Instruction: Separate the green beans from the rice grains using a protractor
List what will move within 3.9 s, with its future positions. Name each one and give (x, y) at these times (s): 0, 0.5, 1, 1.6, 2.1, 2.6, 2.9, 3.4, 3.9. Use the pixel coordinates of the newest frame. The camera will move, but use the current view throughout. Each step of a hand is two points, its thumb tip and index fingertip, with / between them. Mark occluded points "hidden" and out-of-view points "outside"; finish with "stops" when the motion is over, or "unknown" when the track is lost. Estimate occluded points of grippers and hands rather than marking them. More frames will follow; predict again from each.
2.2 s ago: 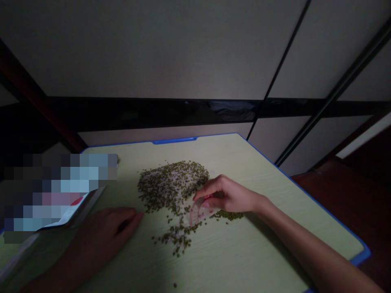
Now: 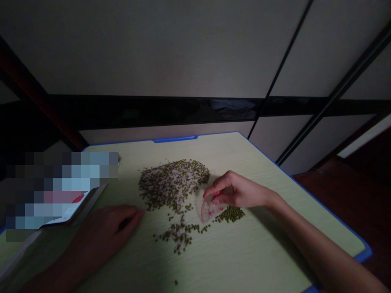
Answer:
clear pink plastic protractor: (211, 208) (204, 204) (203, 199) (217, 174) (209, 195) (204, 209) (199, 208) (198, 212) (195, 211)
right hand: (213, 203)/(201, 205) (208, 201)/(197, 202) (208, 194)/(197, 197) (218, 172)/(216, 170) (207, 194)/(209, 188) (201, 208)/(205, 201) (196, 207)/(200, 200) (194, 213)/(199, 205) (192, 211)/(198, 204)

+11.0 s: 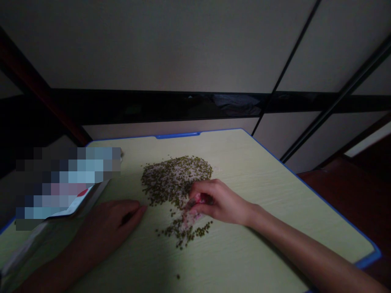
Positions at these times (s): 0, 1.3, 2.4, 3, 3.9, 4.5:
clear pink plastic protractor: (193, 213) (200, 211) (200, 216) (199, 217) (198, 220) (203, 211)
right hand: (189, 212)/(195, 208) (196, 210)/(200, 206) (195, 217)/(201, 212) (195, 220)/(200, 213) (193, 223)/(198, 216) (197, 211)/(200, 207)

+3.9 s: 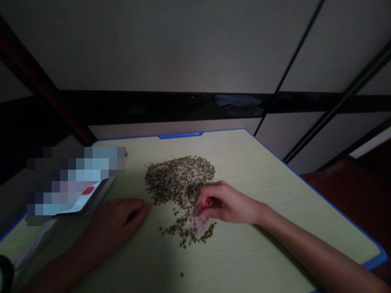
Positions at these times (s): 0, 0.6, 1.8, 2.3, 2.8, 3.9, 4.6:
clear pink plastic protractor: (201, 219) (206, 210) (206, 215) (206, 217) (203, 221) (200, 214) (206, 221)
right hand: (197, 221)/(201, 215) (201, 210)/(203, 206) (200, 215)/(202, 211) (201, 218)/(202, 213) (198, 223)/(199, 216) (195, 216)/(196, 210) (200, 223)/(201, 218)

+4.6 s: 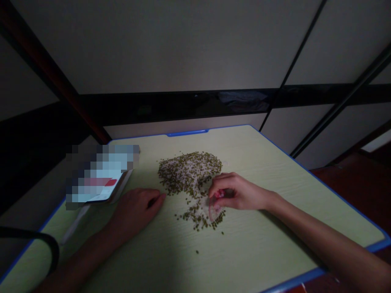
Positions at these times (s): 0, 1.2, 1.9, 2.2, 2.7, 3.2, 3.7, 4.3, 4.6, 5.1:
clear pink plastic protractor: (216, 207) (210, 201) (214, 208) (214, 208) (218, 210) (214, 203) (212, 205) (214, 210) (214, 210) (211, 205)
right hand: (211, 208)/(212, 205) (205, 201)/(206, 197) (210, 208)/(211, 204) (210, 208)/(210, 204) (214, 210)/(213, 208) (210, 202)/(211, 199) (208, 205)/(209, 202) (211, 210)/(211, 208) (210, 209)/(211, 207) (208, 207)/(208, 204)

